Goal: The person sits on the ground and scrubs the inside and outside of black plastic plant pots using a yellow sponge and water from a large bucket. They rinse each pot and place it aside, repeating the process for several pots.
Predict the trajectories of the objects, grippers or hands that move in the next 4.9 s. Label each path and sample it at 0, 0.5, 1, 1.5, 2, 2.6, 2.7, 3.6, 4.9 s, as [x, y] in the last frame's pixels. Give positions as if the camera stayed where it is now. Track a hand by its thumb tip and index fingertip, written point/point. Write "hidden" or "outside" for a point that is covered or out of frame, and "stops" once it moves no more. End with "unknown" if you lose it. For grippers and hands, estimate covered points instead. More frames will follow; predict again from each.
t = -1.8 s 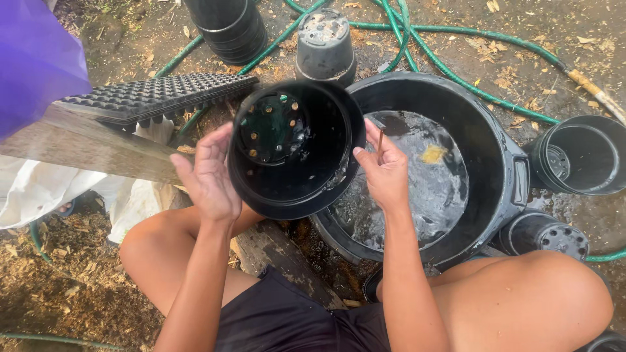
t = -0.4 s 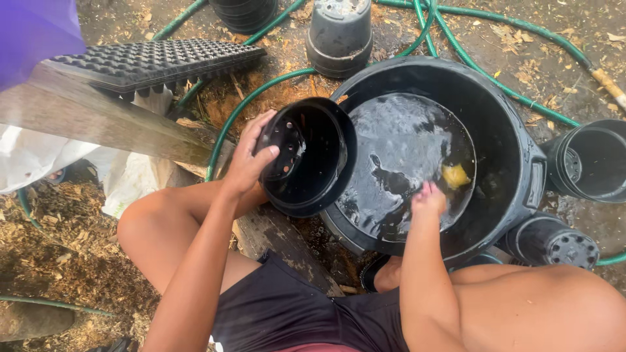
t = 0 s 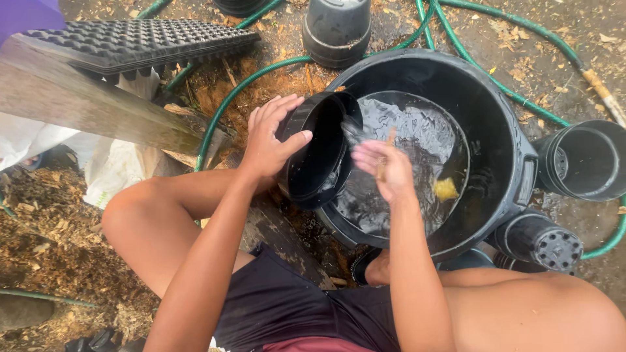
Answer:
small brown stick: [389, 143] [331, 140] hidden hidden hidden hidden hidden hidden hidden
left hand: [309, 137]/[300, 101] [310, 128]/[303, 93] [319, 126]/[310, 93] [316, 127]/[309, 92] [311, 125]/[304, 91] [317, 132]/[310, 96] [314, 133]/[309, 96] [326, 135]/[318, 98] [315, 132]/[306, 96]
right hand: [378, 145]/[365, 142] [331, 154]/[329, 149] [319, 144]/[318, 144] [319, 133]/[326, 136] [318, 137]/[317, 147] [318, 144]/[318, 136] [315, 146]/[316, 146] [309, 132]/[310, 118] [311, 144]/[311, 143]

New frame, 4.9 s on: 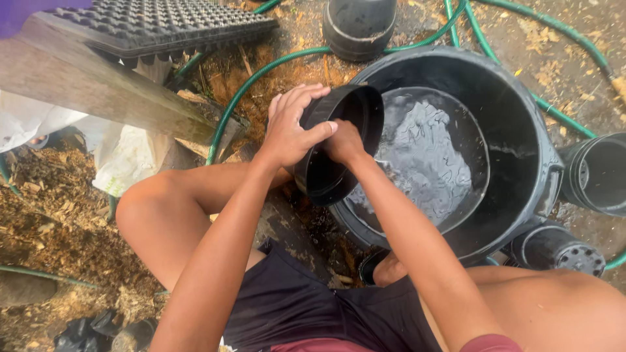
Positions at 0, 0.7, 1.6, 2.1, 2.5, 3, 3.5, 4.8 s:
left hand: [333, 129]/[326, 91] [333, 129]/[326, 89] [332, 129]/[326, 91] [333, 129]/[327, 91] [336, 129]/[330, 92] [336, 127]/[330, 91] [332, 122]/[323, 87] [396, 150]/[372, 107]
right hand: [324, 139]/[324, 139] [327, 133]/[332, 133] [325, 137]/[333, 136] [322, 143]/[325, 140] [323, 138]/[323, 136] [321, 142]/[322, 137] [332, 142]/[337, 132] [396, 180]/[387, 178]

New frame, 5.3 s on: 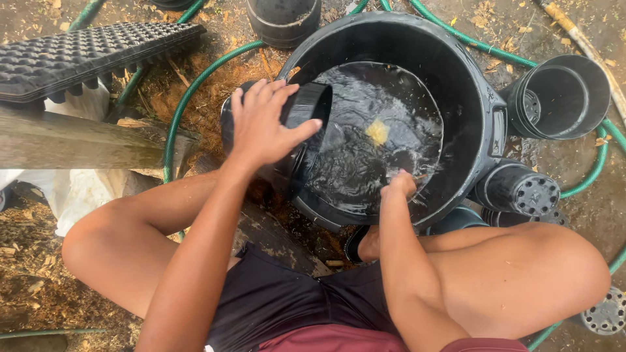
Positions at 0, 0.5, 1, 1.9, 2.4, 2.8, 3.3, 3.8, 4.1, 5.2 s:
black plastic plant pot: [282, 134] [280, 137] [271, 156] [270, 146] [269, 155] [272, 154] [271, 153] [261, 151] [262, 152] [276, 153]
small brown stick: hidden [336, 128] [334, 126] [330, 122] [345, 125] [357, 127] [372, 129] [370, 118] hidden hidden
left hand: [317, 128]/[291, 86] [297, 135]/[281, 92] [266, 187]/[265, 137] [273, 170]/[249, 122] [224, 151]/[222, 108] [246, 149]/[238, 107] [241, 149]/[232, 109] [211, 149]/[215, 113] [215, 152]/[218, 113] [260, 148]/[247, 107]
right hand: [404, 162]/[400, 162] [332, 134]/[318, 132] [317, 152]/[311, 157] [318, 124]/[313, 117] [300, 99]/[298, 89] [356, 143]/[347, 142] [353, 133]/[348, 133] [361, 127]/[350, 127] [377, 147]/[373, 144] [278, 156]/[278, 153]

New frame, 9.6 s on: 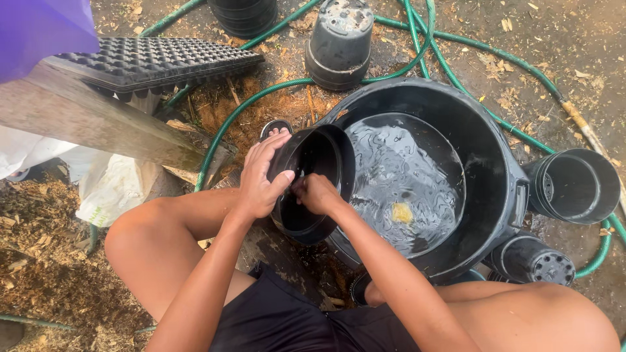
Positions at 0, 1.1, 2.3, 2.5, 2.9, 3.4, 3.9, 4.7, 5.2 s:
left hand: [293, 174]/[287, 136] [298, 174]/[293, 135] [297, 173]/[291, 135] [295, 172]/[288, 135] [295, 171]/[288, 135] [290, 168]/[283, 133] [311, 171]/[297, 137] [332, 171]/[314, 135] [334, 164]/[313, 132]
right hand: [299, 187]/[297, 190] [304, 180]/[305, 183] [303, 176]/[301, 178] [298, 187]/[295, 188] [301, 179]/[297, 178] [378, 170]/[368, 157] [398, 201]/[394, 199] [422, 209]/[420, 209] [376, 182]/[370, 179]

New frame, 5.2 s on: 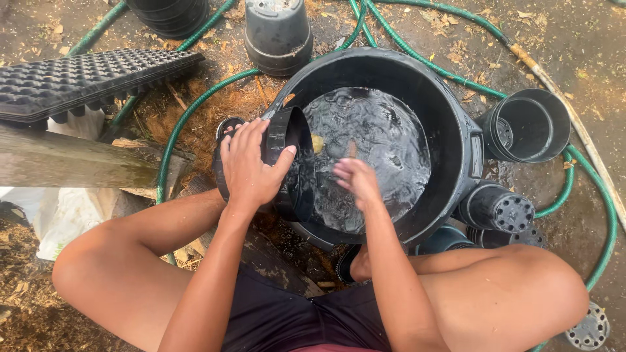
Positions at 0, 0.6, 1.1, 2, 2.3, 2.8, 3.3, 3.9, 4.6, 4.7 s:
black plastic plant pot: [271, 164] [272, 167] [285, 180] [254, 181] [253, 176] [256, 165] [252, 160] [253, 160] [257, 165] [257, 164]
yellow sponge: [316, 144] [316, 144] [316, 144] [316, 144] [316, 144] [316, 144] [316, 144] [316, 144] [330, 80] [330, 81]
small brown stick: [353, 151] [330, 153] [322, 154] [310, 155] [315, 144] [392, 177] [323, 139] [322, 147] hidden hidden
left hand: [291, 150]/[264, 122] [316, 156]/[286, 124] [332, 187]/[307, 145] [254, 229]/[236, 165] [232, 201]/[224, 150] [231, 157]/[229, 137] [220, 147]/[219, 128] [228, 151]/[221, 130] stops
right hand: [345, 160]/[339, 158] [330, 167]/[320, 165] [324, 178]/[320, 180] [304, 166]/[298, 161] [308, 155]/[302, 146] [383, 170]/[380, 167] [320, 152]/[312, 147] [320, 157]/[312, 157] [340, 116]/[357, 90] [343, 117]/[354, 95]

